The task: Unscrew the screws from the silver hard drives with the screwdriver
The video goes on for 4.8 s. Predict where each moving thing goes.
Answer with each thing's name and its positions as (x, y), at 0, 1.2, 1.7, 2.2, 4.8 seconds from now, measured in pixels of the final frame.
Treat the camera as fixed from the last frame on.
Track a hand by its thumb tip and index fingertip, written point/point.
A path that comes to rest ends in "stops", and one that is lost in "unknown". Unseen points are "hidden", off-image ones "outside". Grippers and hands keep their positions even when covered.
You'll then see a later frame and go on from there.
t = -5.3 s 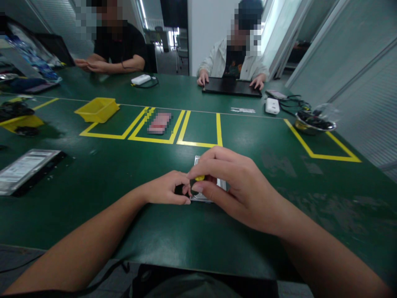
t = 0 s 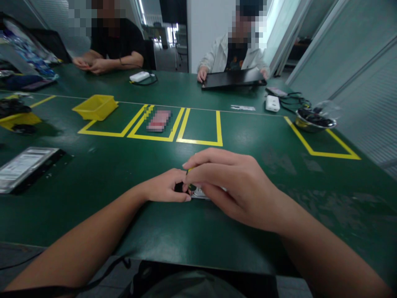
black and yellow screwdriver: (190, 182) (190, 181) (196, 175) (191, 175) (191, 174)
right hand: (204, 184)/(186, 186) (205, 183)/(182, 176) (185, 184)/(196, 174) (189, 181)/(182, 174) (195, 182)/(184, 172)

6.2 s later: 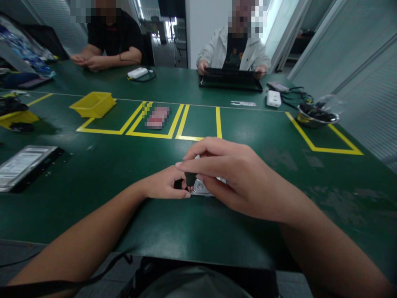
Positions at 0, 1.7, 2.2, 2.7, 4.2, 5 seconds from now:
black and yellow screwdriver: (190, 178) (189, 176) hidden hidden (255, 154) (256, 153)
right hand: (206, 173)/(177, 178) (197, 181)/(175, 173) (238, 167)/(218, 150) (285, 158)/(283, 141) (249, 163)/(252, 157) (251, 165)/(252, 159)

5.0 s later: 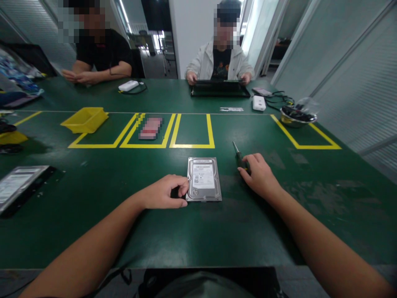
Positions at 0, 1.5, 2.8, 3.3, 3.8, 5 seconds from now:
left hand: (187, 205)/(181, 197) (186, 208)/(183, 200) (185, 209)/(184, 201) (185, 209)/(184, 201) (188, 187)/(180, 189) (228, 187)/(231, 184)
right hand: (241, 168)/(242, 162) (269, 180)/(271, 181) (339, 186)/(339, 182) (281, 169)/(277, 166) (226, 179)/(227, 175) (231, 181)/(236, 178)

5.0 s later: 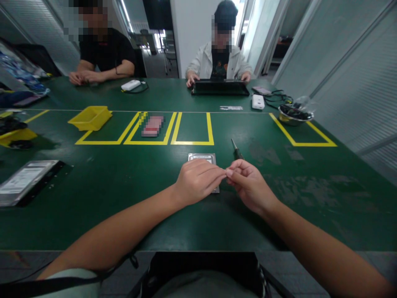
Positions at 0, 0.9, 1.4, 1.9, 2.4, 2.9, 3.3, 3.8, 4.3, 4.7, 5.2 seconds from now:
left hand: (223, 177)/(226, 175) (220, 179)/(217, 179) (218, 190)/(215, 189) (220, 190)/(215, 188) (220, 190)/(216, 190) (219, 193)/(215, 192) (218, 193)/(216, 191) (218, 194)/(217, 194) (223, 195)/(219, 197) (221, 194)/(219, 193) (220, 193)/(219, 193)
right hand: (226, 171)/(231, 170) (222, 174)/(223, 177) (224, 174)/(224, 177) (225, 175)/(225, 178) (227, 174)/(226, 177) (227, 174)/(226, 177) (229, 170)/(229, 174) (226, 176)/(226, 178) (229, 174)/(229, 176) stops

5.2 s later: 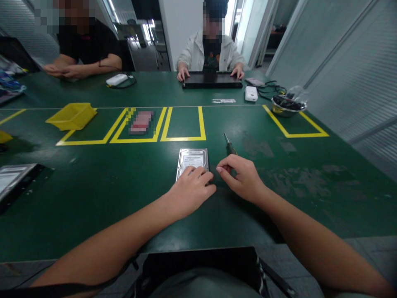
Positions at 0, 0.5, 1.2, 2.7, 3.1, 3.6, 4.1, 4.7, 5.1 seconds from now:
left hand: (211, 189)/(210, 189) (215, 188)/(213, 189) (210, 184)/(211, 185) (209, 181)/(210, 180) (205, 190)/(197, 187) stops
right hand: (220, 169)/(219, 171) (219, 169)/(219, 172) (212, 187)/(214, 187) (214, 179)/(226, 173) (215, 182)/(219, 179) (213, 183)/(214, 187) (211, 185)/(213, 191) (209, 186)/(212, 190) (212, 186)/(212, 187)

